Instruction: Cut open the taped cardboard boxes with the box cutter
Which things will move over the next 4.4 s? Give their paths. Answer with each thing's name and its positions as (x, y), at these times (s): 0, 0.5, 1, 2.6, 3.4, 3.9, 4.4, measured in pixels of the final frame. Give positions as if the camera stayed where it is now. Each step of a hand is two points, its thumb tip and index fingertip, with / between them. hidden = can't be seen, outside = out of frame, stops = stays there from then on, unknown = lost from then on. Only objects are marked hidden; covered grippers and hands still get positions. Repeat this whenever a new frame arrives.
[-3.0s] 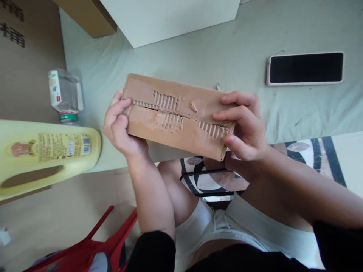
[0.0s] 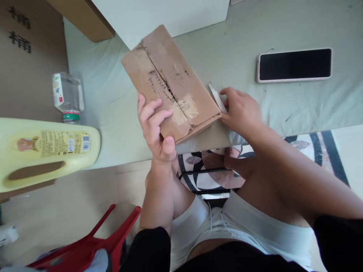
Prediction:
small cardboard box with torn tape marks: (170, 85) (169, 86) (169, 85) (168, 86) (173, 76) stops
white box cutter: (218, 99) (246, 73) hidden (233, 156) (269, 99) (219, 93) hidden
left hand: (169, 142)/(171, 114) (168, 140)/(173, 115) (191, 146)/(171, 113) (191, 145)/(174, 117) unknown
right hand: (218, 110)/(220, 95) (248, 73)/(247, 63) unknown

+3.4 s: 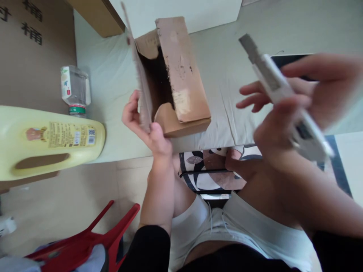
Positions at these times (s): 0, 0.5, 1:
white box cutter: (285, 97) (227, 92) hidden
right hand: (246, 95)/(244, 86) (229, 108)/(221, 96) (207, 125)/(211, 111)

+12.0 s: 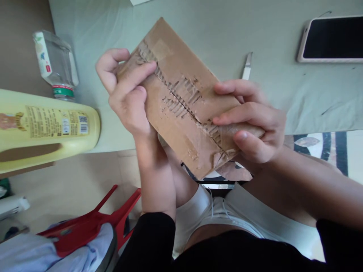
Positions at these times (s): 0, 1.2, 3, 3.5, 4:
brown taped cardboard box: (184, 100) (182, 99) (179, 6) (214, 30) (182, 57)
left hand: (124, 87)/(156, 67) (130, 98)/(149, 68) unknown
right hand: (232, 139)/(215, 129) (227, 138)/(211, 130) (226, 120)/(207, 72) (258, 91)/(234, 72) (230, 91)/(233, 74)

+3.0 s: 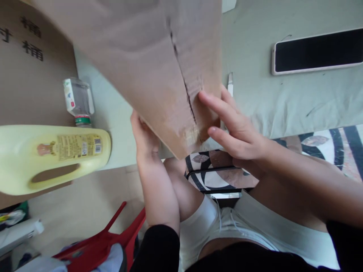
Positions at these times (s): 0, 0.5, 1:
brown taped cardboard box: (162, 68) (188, 75) (171, 91)
right hand: (209, 134)/(189, 100) (227, 111)/(211, 96) (216, 106)/(218, 91)

